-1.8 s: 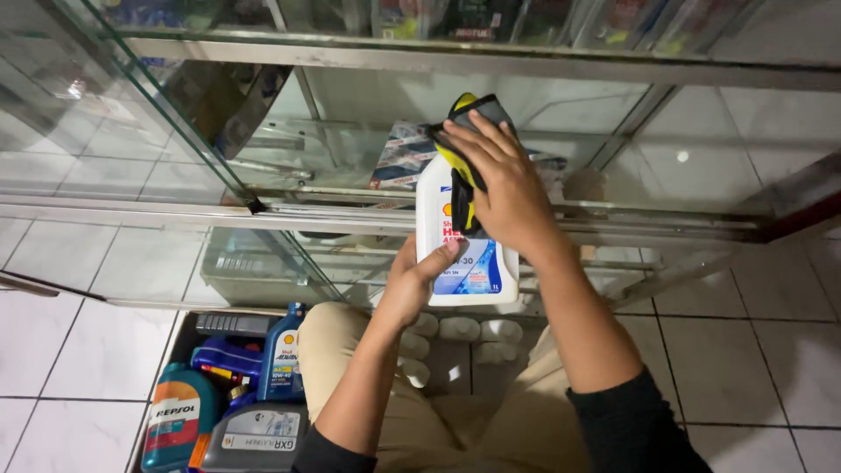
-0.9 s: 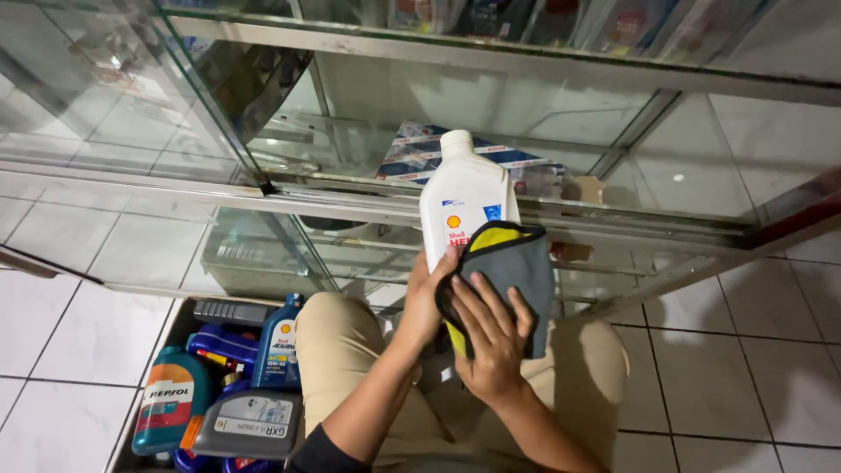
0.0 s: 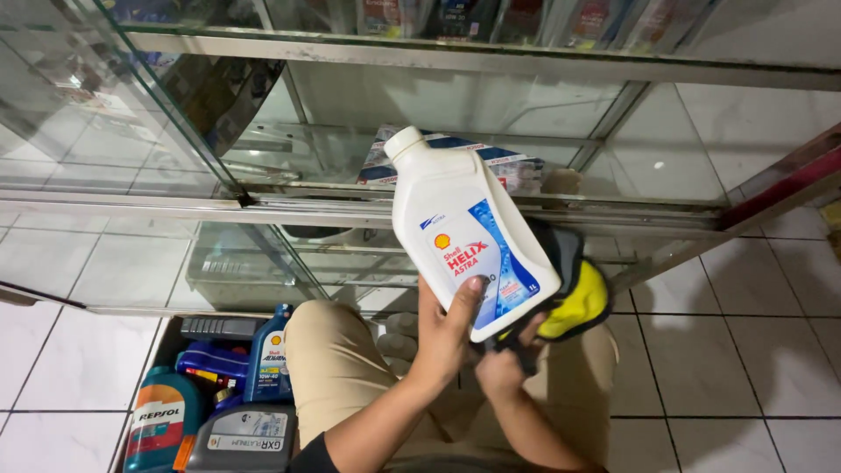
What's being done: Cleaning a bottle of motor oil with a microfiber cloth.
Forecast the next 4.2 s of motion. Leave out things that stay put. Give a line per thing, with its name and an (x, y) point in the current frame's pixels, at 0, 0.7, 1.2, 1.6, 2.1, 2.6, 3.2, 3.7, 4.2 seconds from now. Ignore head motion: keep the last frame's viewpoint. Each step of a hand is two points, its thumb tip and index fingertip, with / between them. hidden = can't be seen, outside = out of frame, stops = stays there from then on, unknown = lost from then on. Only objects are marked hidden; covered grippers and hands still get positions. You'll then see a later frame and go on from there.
white Shell Helix motor oil bottle: (467, 239) (446, 230) (443, 231) (445, 237) (449, 215) (443, 218) (441, 220) (439, 222) (469, 256)
yellow and gray microfiber cloth: (562, 292) (492, 276) (449, 184) (419, 196) (427, 212) (480, 262) (441, 199) (469, 243) (514, 252)
left hand: (473, 282)/(457, 261) (452, 284)/(437, 247) (443, 283)/(436, 237) (438, 279)/(428, 238) (428, 278)/(428, 249) (433, 274)/(429, 234) (428, 277)/(429, 244) (436, 277)/(432, 243) (480, 329)/(462, 269)
right hand: (529, 316)/(515, 292) (497, 295)/(488, 273) (457, 193)/(450, 172) (425, 216)/(398, 205) (398, 269)/(391, 226) (468, 289)/(482, 243) (429, 231)/(407, 175) (465, 288)/(478, 223) (510, 256)/(525, 214)

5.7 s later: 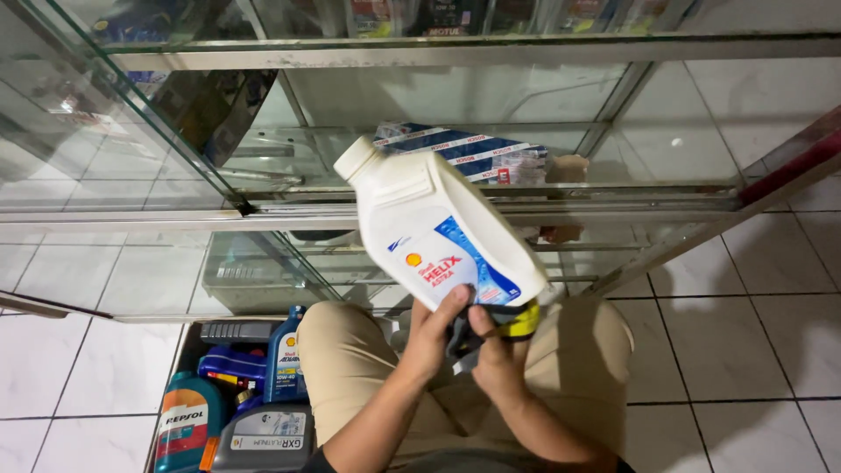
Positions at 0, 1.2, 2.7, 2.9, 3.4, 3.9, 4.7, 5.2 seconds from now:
white Shell Helix motor oil bottle: (443, 236) (480, 271) (444, 277) (437, 254) (463, 274) (412, 241) (408, 242) (415, 262)
yellow and gray microfiber cloth: (502, 325) (550, 267) (456, 240) (504, 287) (528, 220) (434, 297) (421, 285) (519, 272)
left hand: (461, 293)/(466, 275) (470, 362)/(471, 302) (452, 345)/(448, 289) (430, 326)/(425, 276) (456, 322)/(460, 290) (379, 269)/(403, 250) (403, 293)/(411, 267) (431, 300)/(428, 281)
right hand: (482, 313)/(502, 285) (532, 285)/(543, 269) (455, 264)/(466, 213) (473, 313)/(470, 291) (525, 227)/(521, 203) (404, 349)/(395, 305) (390, 337)/(381, 286) (494, 311)/(490, 290)

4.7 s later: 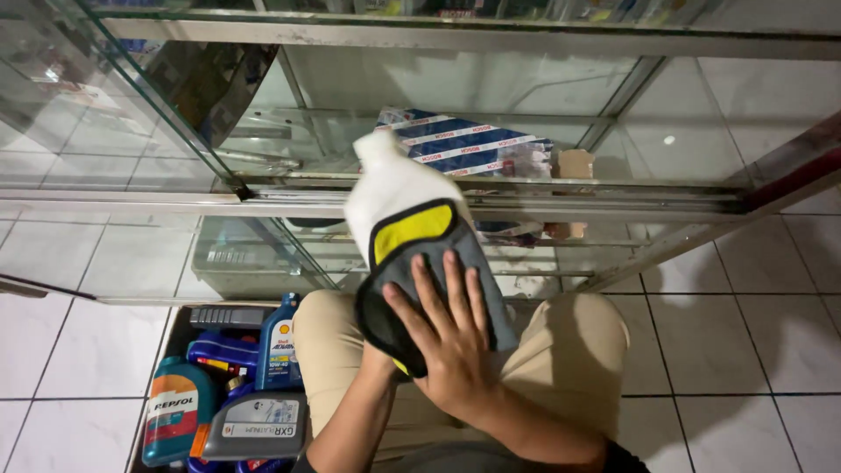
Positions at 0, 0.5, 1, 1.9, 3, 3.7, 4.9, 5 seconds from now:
white Shell Helix motor oil bottle: (414, 236) (422, 258) (426, 242) (429, 253) (463, 217) (429, 211) (451, 212) (443, 208)
yellow and gray microfiber cloth: (431, 282) (525, 268) (527, 306) (510, 280) (487, 278) (451, 189) (485, 242) (475, 214)
left hand: (410, 290)/(416, 263) (439, 297)/(435, 278) (447, 292)/(438, 274) (453, 308)/(446, 286) (469, 282)/(471, 262) (442, 267)/(419, 217) (445, 268)/(431, 222) (441, 270)/(431, 216)
right hand: (398, 336)/(390, 283) (498, 308)/(494, 287) (491, 320)/(527, 293) (501, 278)/(506, 252) (477, 310)/(477, 292) (452, 238)/(428, 187) (475, 250)/(498, 208) (473, 217)/(496, 169)

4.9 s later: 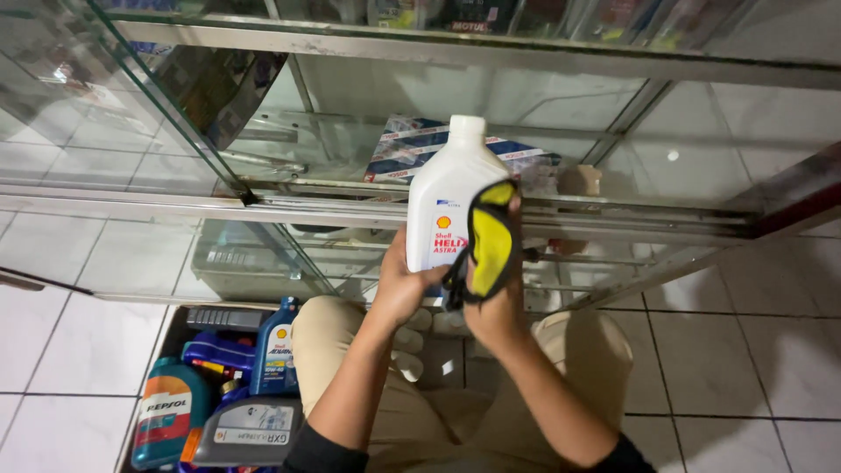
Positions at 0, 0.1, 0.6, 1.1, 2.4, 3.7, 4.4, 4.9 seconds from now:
white Shell Helix motor oil bottle: (453, 214) (445, 211) (457, 229) (456, 222) (457, 243) (460, 257) (533, 218) (506, 224)
yellow and gray microfiber cloth: (486, 246) (477, 217) (437, 198) (446, 183) (540, 307) (526, 342) (598, 313) (506, 317)
left hand: (447, 270)/(434, 224) (442, 273)/(433, 219) (463, 277)/(440, 237) (462, 268)/(442, 226) (442, 279)/(428, 246) (470, 302)/(471, 281) (505, 284)/(476, 230) (459, 303)/(480, 276)
right hand: (477, 254)/(500, 212) (475, 221)/(499, 173) (417, 227)/(398, 184) (437, 219)/(421, 175) (531, 313)/(517, 297) (498, 347)/(510, 320) (524, 331)/(546, 304) (484, 329)/(484, 289)

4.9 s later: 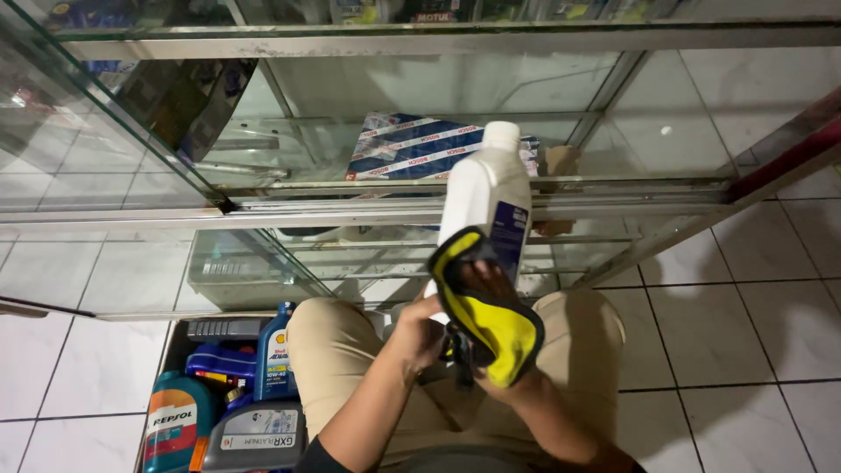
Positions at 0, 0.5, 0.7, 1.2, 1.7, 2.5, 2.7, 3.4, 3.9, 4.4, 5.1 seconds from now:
white Shell Helix motor oil bottle: (484, 217) (435, 226) (441, 208) (428, 223) (435, 217) (442, 205) (438, 214) (473, 239) (477, 238) (497, 245) (478, 218)
yellow and gray microfiber cloth: (484, 309) (454, 166) (399, 229) (439, 156) (481, 159) (409, 247) (428, 242) (507, 296) (505, 310) (544, 293) (518, 266)
left hand: (442, 298)/(462, 270) (373, 254)/(434, 238) (371, 253)/(424, 242) (369, 253)/(429, 231) (375, 250)/(437, 233) (363, 250)/(411, 232) (375, 254)/(417, 240) (424, 312)/(451, 268) (437, 337)/(440, 251) (492, 345)/(479, 274) (457, 288)/(447, 257)
right hand: (463, 322)/(460, 283) (455, 205)/(443, 157) (394, 260)/(373, 212) (450, 180)/(448, 134) (454, 183)/(466, 165) (404, 283)/(374, 250) (423, 279)/(405, 243) (484, 310)/(486, 284) (512, 321)/(494, 297) (537, 276)/(533, 251) (493, 281)/(502, 258)

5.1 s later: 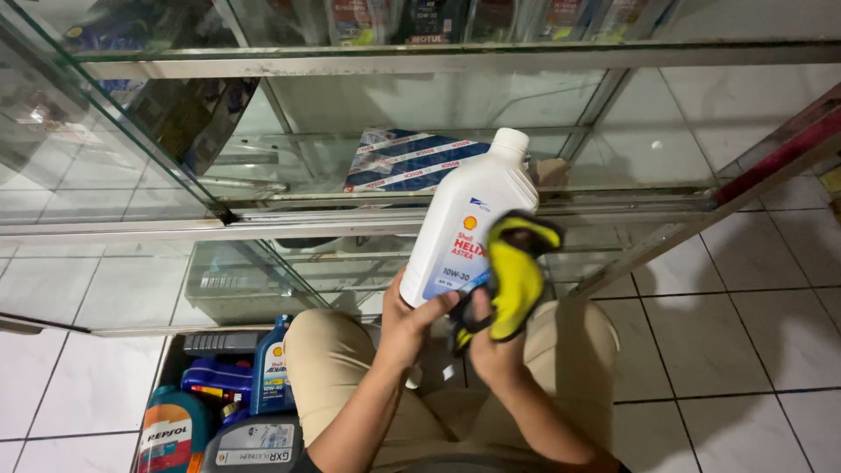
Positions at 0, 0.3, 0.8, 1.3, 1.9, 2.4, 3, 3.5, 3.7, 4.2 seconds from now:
white Shell Helix motor oil bottle: (469, 230) (449, 202) (422, 205) (422, 212) (414, 218) (424, 207) (416, 252) (425, 258) (432, 266) (406, 264)
yellow and gray microfiber cloth: (509, 276) (439, 251) (462, 183) (405, 177) (407, 163) (481, 272) (519, 270) (504, 338) (531, 316) (492, 345)
left hand: (450, 299)/(440, 268) (417, 284)/(414, 249) (412, 262)/(406, 237) (422, 265)/(408, 244) (412, 269)/(401, 252) (417, 264)/(410, 253) (427, 294)/(427, 257) (451, 294)/(447, 276) (459, 309)/(453, 281) (437, 299)/(434, 281)
right hand: (485, 291)/(494, 268) (427, 283)/(411, 250) (453, 200)/(470, 158) (402, 207)/(393, 175) (400, 188)/(394, 164) (458, 285)/(471, 262) (516, 273)/(504, 265) (479, 367)/(483, 339) (533, 318)/(525, 290) (475, 359)/(474, 331)

